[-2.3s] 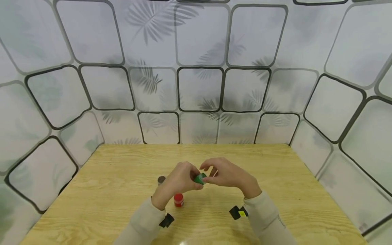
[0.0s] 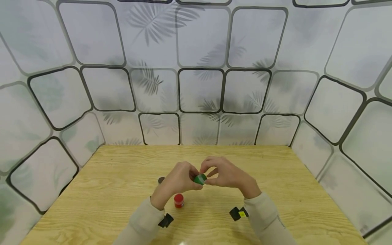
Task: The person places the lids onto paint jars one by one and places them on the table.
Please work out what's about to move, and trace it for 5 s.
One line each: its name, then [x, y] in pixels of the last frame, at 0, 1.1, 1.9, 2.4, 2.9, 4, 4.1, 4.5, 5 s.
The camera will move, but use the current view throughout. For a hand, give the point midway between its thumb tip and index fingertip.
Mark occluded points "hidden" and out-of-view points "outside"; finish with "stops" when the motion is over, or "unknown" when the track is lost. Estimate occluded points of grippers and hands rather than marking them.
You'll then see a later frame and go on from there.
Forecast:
right hand: [202, 180] [202, 179] [202, 180] [202, 180] [201, 179] [201, 181] [201, 181] [201, 180] [210, 173]

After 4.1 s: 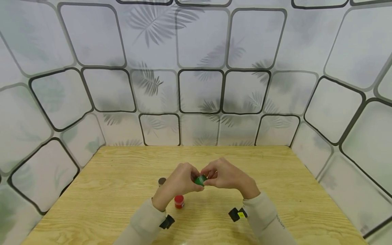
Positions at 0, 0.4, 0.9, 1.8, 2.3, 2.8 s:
green paint jar: [198, 181] [199, 180] [197, 181] [206, 183] stops
right hand: [201, 181] [201, 180] [210, 173] [218, 173] [222, 174] [219, 175]

